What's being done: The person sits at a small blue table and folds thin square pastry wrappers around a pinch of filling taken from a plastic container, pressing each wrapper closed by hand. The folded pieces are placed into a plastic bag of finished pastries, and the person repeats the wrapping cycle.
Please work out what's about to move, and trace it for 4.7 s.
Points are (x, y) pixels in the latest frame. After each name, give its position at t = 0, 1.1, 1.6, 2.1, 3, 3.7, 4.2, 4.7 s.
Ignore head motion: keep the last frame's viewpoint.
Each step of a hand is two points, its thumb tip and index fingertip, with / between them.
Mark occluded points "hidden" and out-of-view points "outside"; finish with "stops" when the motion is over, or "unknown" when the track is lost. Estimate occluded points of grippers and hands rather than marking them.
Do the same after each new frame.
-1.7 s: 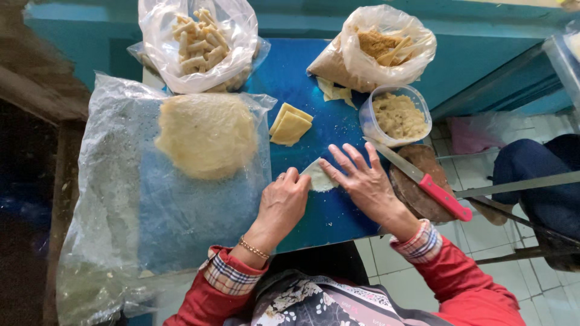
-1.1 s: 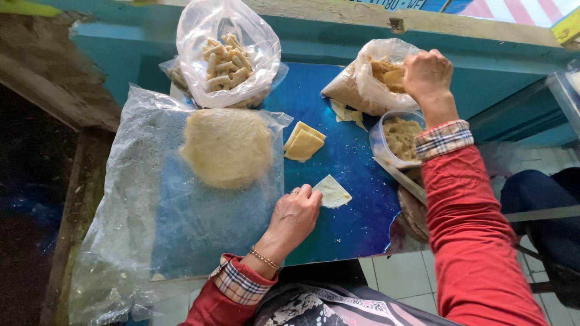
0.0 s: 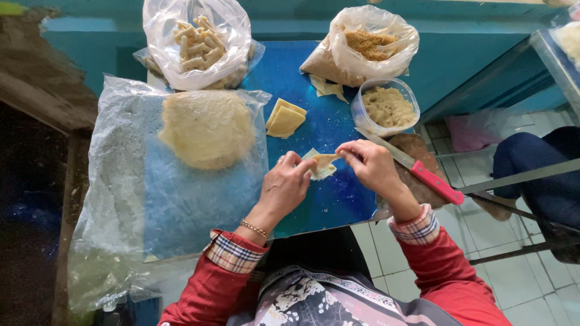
small pale plastic spoon: (328, 158) (326, 160) (386, 39) (390, 48) stops
left hand: (309, 175)/(314, 164) (313, 178)/(315, 174) (294, 168)/(292, 169) (297, 168)/(292, 168) (312, 182)/(312, 170) (309, 164)/(307, 165) (312, 171)/(307, 169) (309, 156)/(305, 154)
right hand: (344, 154)/(341, 152) (343, 162)/(339, 155) (404, 24)/(407, 24) (340, 156)/(341, 156) (320, 184)/(318, 168) (316, 165)/(319, 161) stops

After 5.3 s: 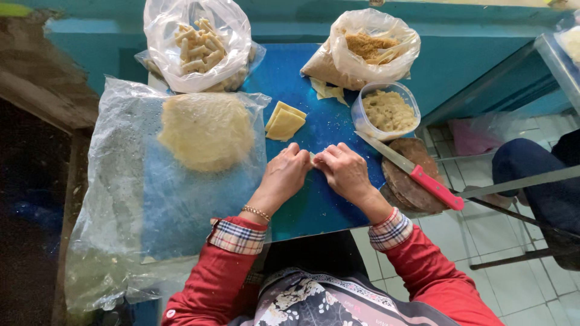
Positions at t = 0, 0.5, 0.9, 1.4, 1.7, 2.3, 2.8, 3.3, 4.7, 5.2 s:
thin square pastry wrapper: (313, 159) (307, 157) (293, 100) hidden hidden hidden hidden hidden hidden hidden
thin bunch of yellow pastry wrappers: (285, 124) (285, 124) (285, 124) (280, 123) (282, 122) (295, 125) (304, 146) (303, 139) (304, 148) (305, 147)
left hand: (310, 166)/(305, 162) (300, 154)/(302, 146) (290, 149)/(294, 141) (288, 158)/(288, 153) (286, 148)/(286, 145) (283, 135)/(283, 123) (302, 150)/(296, 134) (295, 142)/(289, 133) (304, 148)/(305, 149) (303, 148)/(299, 150)
right hand: (317, 163)/(319, 161) (311, 179)/(312, 153) (302, 101)/(298, 94) (282, 126)/(279, 117) (289, 124)/(286, 119) (304, 125)/(294, 122) (316, 133)/(308, 125) (318, 137)/(314, 135) (316, 141)/(310, 142) (317, 138)/(313, 138)

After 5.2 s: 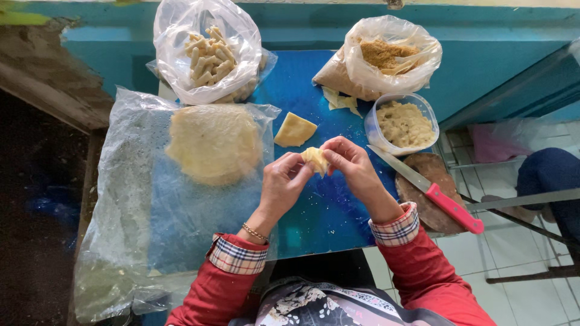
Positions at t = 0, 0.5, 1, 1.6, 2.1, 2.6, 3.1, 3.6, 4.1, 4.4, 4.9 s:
thin bunch of yellow pastry wrappers: (314, 160) (304, 147) (287, 142) (282, 146) (309, 159) (314, 161) (312, 161) (315, 164) (317, 160) (315, 158) (307, 145)
thin square pastry wrapper: hidden (332, 139) (335, 135) (312, 160) (316, 154) stops
left hand: (312, 163)/(309, 165) (299, 157)/(301, 157) (279, 145)/(282, 147) (281, 148)/(284, 150) (303, 158)/(308, 164) (313, 165)/(312, 166) (310, 163)/(313, 161) (312, 165)/(313, 164) (308, 163)/(310, 162) (307, 162)/(309, 161) (286, 149)/(295, 152)
right hand: (327, 152)/(323, 152) (342, 139)/(339, 135) (359, 130)/(357, 129) (317, 158)/(320, 153) (319, 166)/(319, 161) (321, 163)/(320, 159) (320, 162)/(319, 157) (319, 163)/(319, 158) (331, 150)/(324, 151) (326, 154)/(323, 150) (383, 142)/(384, 136)

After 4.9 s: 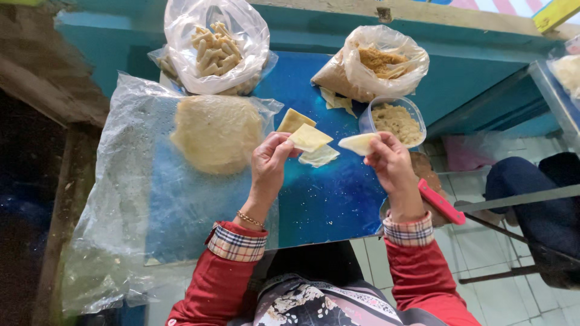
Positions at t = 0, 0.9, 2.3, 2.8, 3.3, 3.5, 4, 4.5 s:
thin bunch of yellow pastry wrappers: (309, 139) (296, 142) (311, 161) (311, 160) (311, 160) (313, 164) (317, 161) (313, 166)
thin square pastry wrapper: (359, 143) (318, 153) hidden hidden hidden (318, 145) stops
left hand: (289, 141)/(297, 145) (293, 142)/(298, 146) (308, 152)/(306, 153) (304, 149)/(304, 152) (306, 151)/(306, 152) (310, 157)/(310, 157) (309, 155)/(304, 147) (314, 157)/(309, 158)
right hand: (376, 141)/(376, 136) (317, 163)/(322, 156) (327, 158)/(319, 151) (326, 158)/(319, 151) (326, 155)/(320, 152) (330, 151)/(322, 152) (333, 148)/(326, 149) (324, 155)/(318, 157)

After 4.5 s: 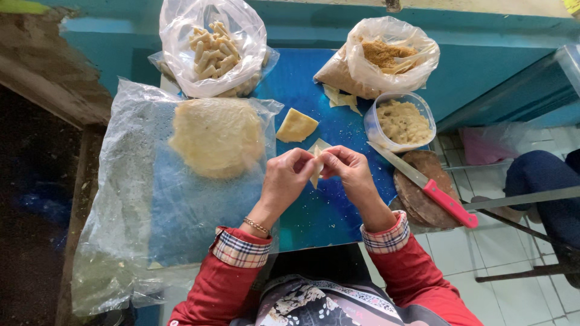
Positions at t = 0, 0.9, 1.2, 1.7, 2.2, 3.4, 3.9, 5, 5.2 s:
thin bunch of yellow pastry wrappers: (315, 168) (318, 151) (316, 159) (315, 159) (314, 160) (303, 148) (317, 162) (317, 174) (324, 175)
left hand: (316, 159)/(311, 159) (306, 151)/(305, 150) (310, 154)/(304, 146) (314, 164)/(307, 142) (311, 155)/(306, 150) (295, 143)/(295, 141) (310, 157)/(308, 141) (315, 163)/(319, 163) (315, 160)/(319, 159)
right hand: (327, 155)/(321, 157) (333, 150)/(330, 145) (328, 155)/(325, 150) (330, 160)/(325, 153) (322, 160)/(325, 154) (330, 163)/(331, 154) (332, 161)/(332, 157) (334, 166)/(331, 163) (335, 165)/(333, 164)

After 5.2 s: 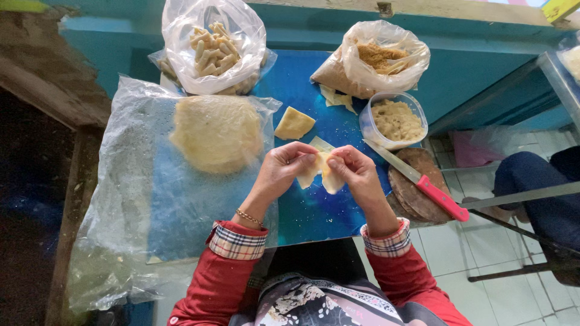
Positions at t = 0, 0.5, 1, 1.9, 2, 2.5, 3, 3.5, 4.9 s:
thin bunch of yellow pastry wrappers: (322, 171) (326, 173) (327, 173) (338, 166) (341, 167) (331, 179) (324, 179) (321, 178) (320, 175)
left hand: (312, 156)/(317, 155) (325, 165)/(321, 158) (318, 159)/(319, 154) (293, 139)/(297, 138) (290, 139)/(294, 138) (323, 165)/(323, 163) (313, 165)/(315, 173) (332, 188)/(325, 179) (312, 173)/(302, 167)
right hand: (332, 161)/(330, 160) (336, 163)/(329, 158) (332, 164)/(327, 159) (349, 155)/(344, 149) (353, 153)/(346, 147) (333, 174)/(331, 160) (339, 176)/(334, 162) (337, 174)/(334, 154) (331, 171)/(335, 167)

